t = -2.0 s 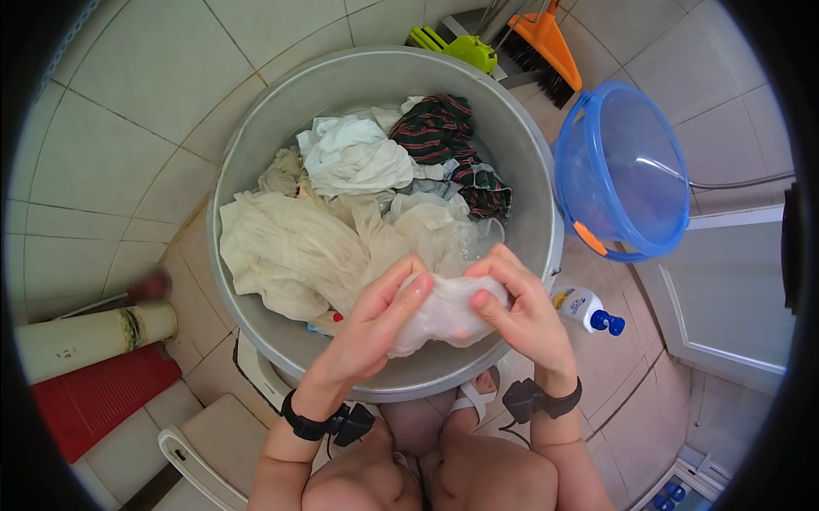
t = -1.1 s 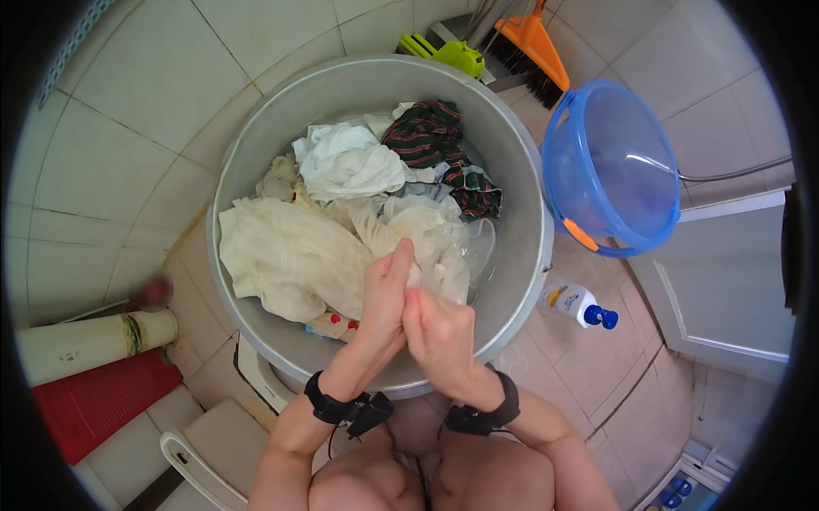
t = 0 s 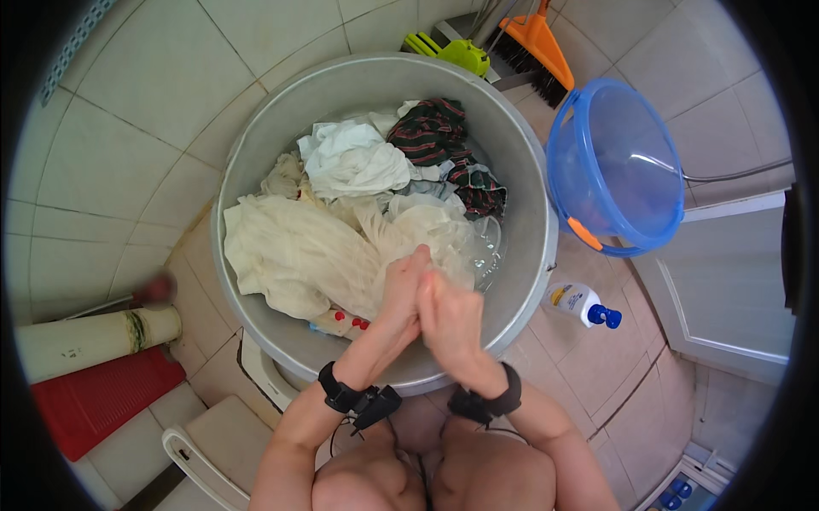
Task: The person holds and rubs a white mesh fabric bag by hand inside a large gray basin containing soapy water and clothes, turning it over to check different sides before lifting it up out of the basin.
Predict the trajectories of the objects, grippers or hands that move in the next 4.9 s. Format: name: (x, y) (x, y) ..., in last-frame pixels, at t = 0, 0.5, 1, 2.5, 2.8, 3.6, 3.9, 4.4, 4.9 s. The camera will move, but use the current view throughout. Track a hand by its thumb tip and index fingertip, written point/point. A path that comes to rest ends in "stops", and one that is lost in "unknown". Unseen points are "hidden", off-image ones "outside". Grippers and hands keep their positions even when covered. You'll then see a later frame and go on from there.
white sheer mesh fabric: (422, 240) (418, 242) (417, 243) (444, 267) (434, 270) (450, 275) (427, 288) (454, 300) (437, 284)
left hand: (427, 255)/(442, 266) (428, 253)/(437, 276) (430, 254)/(443, 273) (445, 288)/(466, 296) (446, 315)/(454, 318) (417, 304)/(428, 273) (390, 343)/(419, 318) (423, 357)/(441, 339) (426, 303)/(437, 288)
right hand: (427, 277)/(428, 286) (443, 250)/(443, 268) (446, 239)/(444, 258) (493, 267)/(487, 272) (471, 326)/(463, 320) (500, 295)/(492, 239) (457, 363)/(451, 331) (502, 389)/(499, 382) (468, 355)/(448, 326)

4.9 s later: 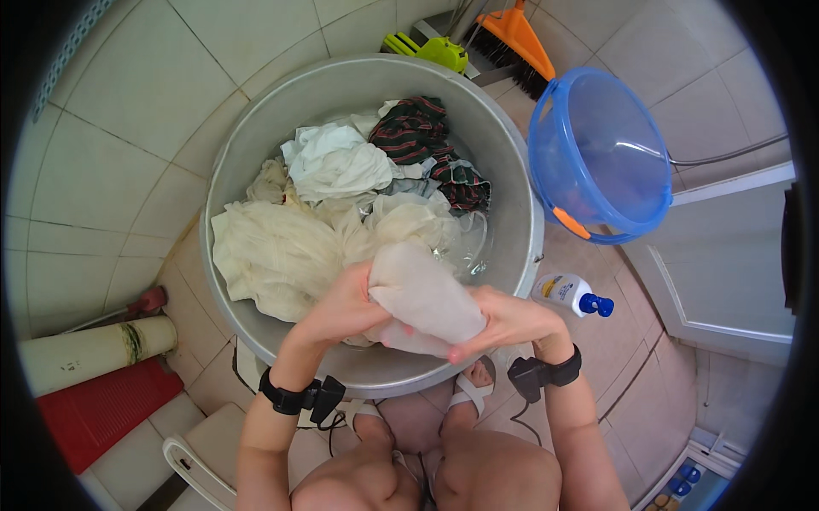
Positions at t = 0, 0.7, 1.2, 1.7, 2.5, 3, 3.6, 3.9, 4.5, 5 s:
white sheer mesh fabric: (420, 278) (416, 278) (419, 275) (408, 258) (408, 254) (429, 259) (437, 274) (457, 263) (476, 275) (478, 278)
white bottle with blue pump: (569, 293) (569, 293) (569, 293) (569, 293) (569, 293) (569, 293) (566, 293) (553, 301) (543, 303) (543, 304)
left hand: (410, 298)/(421, 283) (378, 269)/(405, 264) (410, 304)/(423, 289) (413, 271)/(426, 268) (405, 270)/(416, 270) (430, 273)/(444, 273) (422, 260)/(467, 275) (494, 316)/(504, 285) (520, 311)/(527, 306) (520, 315)/(530, 312)
right hand: (455, 348)/(433, 320) (447, 286)/(437, 295) (449, 288)/(445, 298) (413, 295)/(417, 289) (403, 287)/(413, 288) (447, 271)/(454, 244) (596, 305)/(594, 302) (580, 313)/(576, 308) (553, 323)/(560, 319) (552, 321)/(557, 319)

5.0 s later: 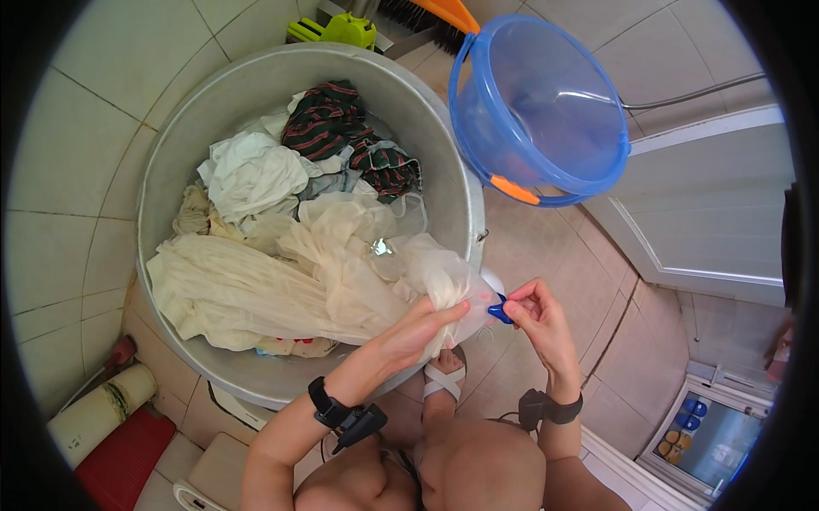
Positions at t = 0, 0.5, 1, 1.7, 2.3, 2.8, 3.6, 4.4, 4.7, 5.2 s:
white sheer mesh fabric: (416, 271) (410, 274) (366, 274) (343, 274) (333, 270) (339, 282) (318, 262) (313, 264) stops
white bottle with blue pump: (493, 289) (492, 288) (515, 274) stops
left hand: (469, 304)/(482, 297) (457, 308)/(470, 295) (429, 329)/(434, 302) (364, 293)/(393, 283) (349, 284)/(385, 273) (347, 295)/(378, 292) (322, 270)/(345, 285) (328, 264)/(347, 274) (329, 263)/(355, 282) (323, 264)/(344, 271)
right hand: (508, 304)/(514, 300) (516, 299)/(519, 297) (557, 272)/(556, 274) (406, 359)/(389, 309) (389, 347)/(371, 298) (388, 288)/(383, 278) (330, 289)/(347, 301) (334, 269)/(345, 283) (337, 259)/(349, 273) (333, 267)/(345, 280)

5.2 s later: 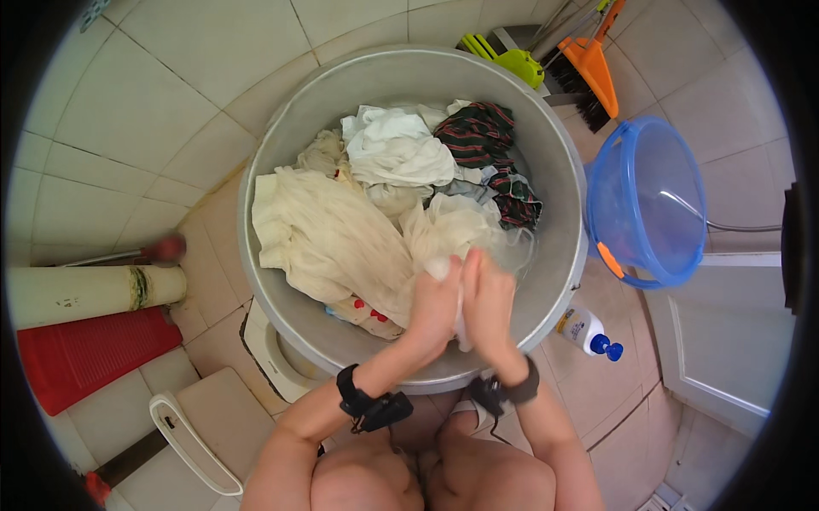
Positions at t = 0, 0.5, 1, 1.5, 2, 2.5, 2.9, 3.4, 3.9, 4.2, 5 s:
white sheer mesh fabric: (447, 247) (449, 239) (465, 271) (460, 260) (452, 245) (455, 242) (454, 245) (452, 244) (465, 273) (468, 288) (461, 271)
left hand: (455, 255)/(467, 269) (455, 244)/(468, 264) (435, 249)/(449, 287) (451, 247)/(459, 282) (456, 249)/(466, 264) (452, 248)/(462, 260) (463, 245)/(474, 269) (456, 244)/(458, 282) (439, 246)/(457, 259) (435, 258)/(442, 291) (487, 313)/(481, 298)
right hand: (468, 260)/(468, 276) (468, 260)/(468, 274) (517, 273)/(506, 298) (472, 303)/(480, 317) (468, 258)/(469, 278) (458, 263)/(461, 284) (474, 250)/(476, 266) (460, 261)/(461, 277) (505, 259)/(491, 282) (517, 281)/(514, 309) (514, 297)/(512, 314)

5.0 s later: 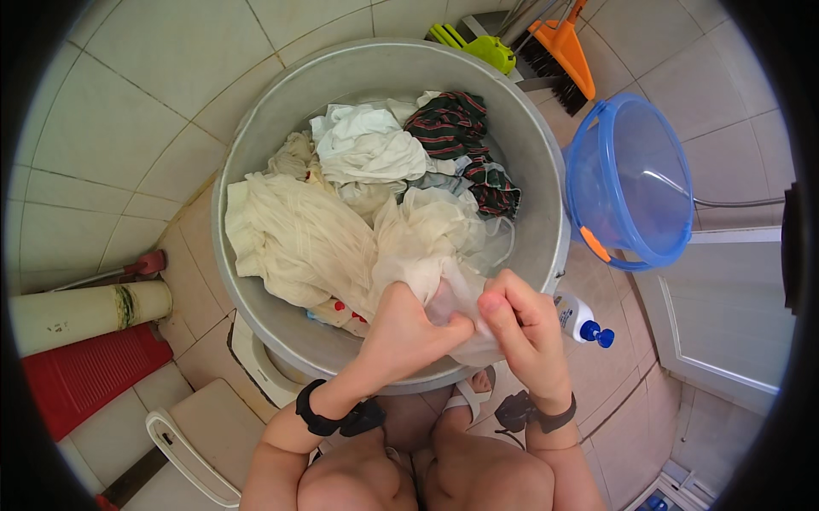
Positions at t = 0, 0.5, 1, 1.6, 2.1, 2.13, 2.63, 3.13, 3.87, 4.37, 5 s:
white sheer mesh fabric: (434, 268) (437, 242) (430, 243) (417, 265) (362, 258) (361, 258) (440, 247) (408, 249) (408, 253) (417, 243) (413, 260)
left hand: (465, 310)/(458, 295) (427, 251)/(442, 271) (427, 253)/(433, 278) (351, 216)/(394, 217) (210, 213)/(244, 177) (210, 213)/(244, 177) (379, 302)/(382, 250) (329, 232)/(346, 228) (394, 238)/(411, 240) (399, 239)/(419, 250) (378, 268)/(378, 243)
right hand: (491, 293)/(490, 311) (430, 281)/(441, 293) (427, 272)/(431, 288) (479, 268)/(488, 242) (482, 260)/(479, 253) (487, 255)/(484, 248) (513, 171)/(513, 179) (492, 197)/(480, 208) (411, 224)/(423, 240) (382, 261)/(401, 272) (445, 293)/(438, 263)

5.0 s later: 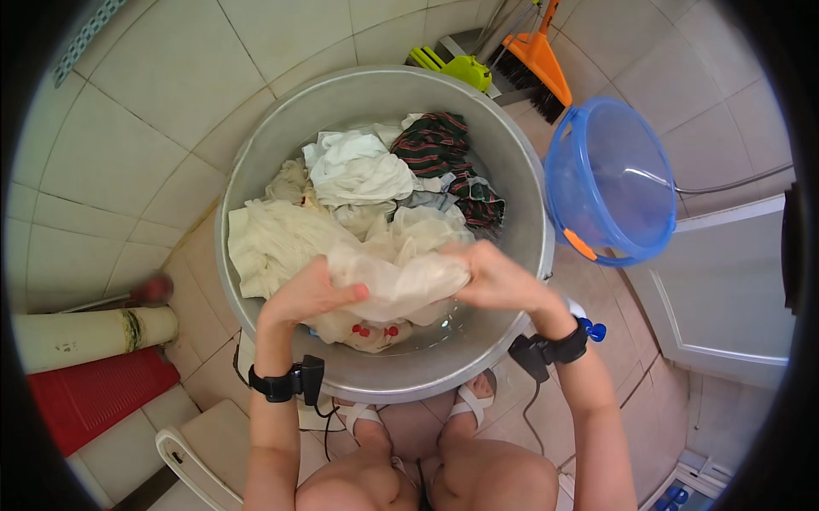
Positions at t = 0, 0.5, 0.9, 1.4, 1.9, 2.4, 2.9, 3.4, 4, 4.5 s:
white sheer mesh fabric: (403, 272) (400, 263) (394, 263) (399, 270) (412, 277) (415, 292) (419, 282) (405, 289) (401, 278) (408, 274)
left hand: (372, 281)/(371, 259) (375, 273)/(378, 243) (352, 241)/(375, 236) (373, 254)/(386, 260) (375, 302)/(367, 244) (390, 296)/(413, 280) (390, 275)/(411, 258) (371, 262)/(358, 240) (356, 281)/(349, 277) (351, 273)/(325, 267)
right hand: (434, 300)/(426, 273) (449, 223)/(439, 199) (374, 301)/(379, 262) (390, 252)/(403, 257) (476, 257)/(481, 215) (420, 313)/(426, 281) (431, 276)/(426, 261) (433, 323)/(429, 299) (413, 253)/(401, 228) (458, 234)/(450, 247)

